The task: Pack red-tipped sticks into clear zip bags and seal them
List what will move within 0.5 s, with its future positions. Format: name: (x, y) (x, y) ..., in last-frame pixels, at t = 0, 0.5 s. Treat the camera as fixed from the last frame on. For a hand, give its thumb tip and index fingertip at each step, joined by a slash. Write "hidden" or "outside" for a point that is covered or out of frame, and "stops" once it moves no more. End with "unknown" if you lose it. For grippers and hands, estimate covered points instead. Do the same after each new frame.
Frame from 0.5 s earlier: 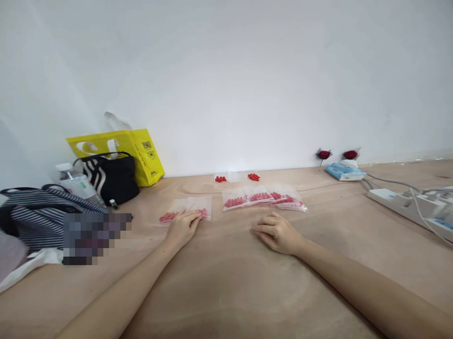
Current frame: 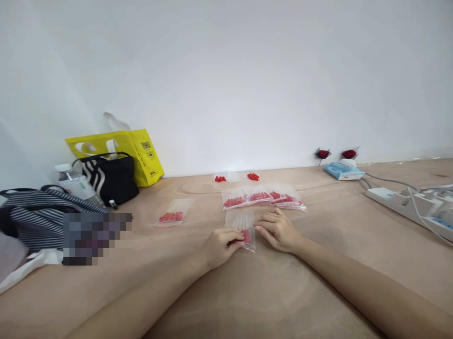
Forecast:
left hand: (245, 243)/(248, 243) (239, 245)/(240, 232)

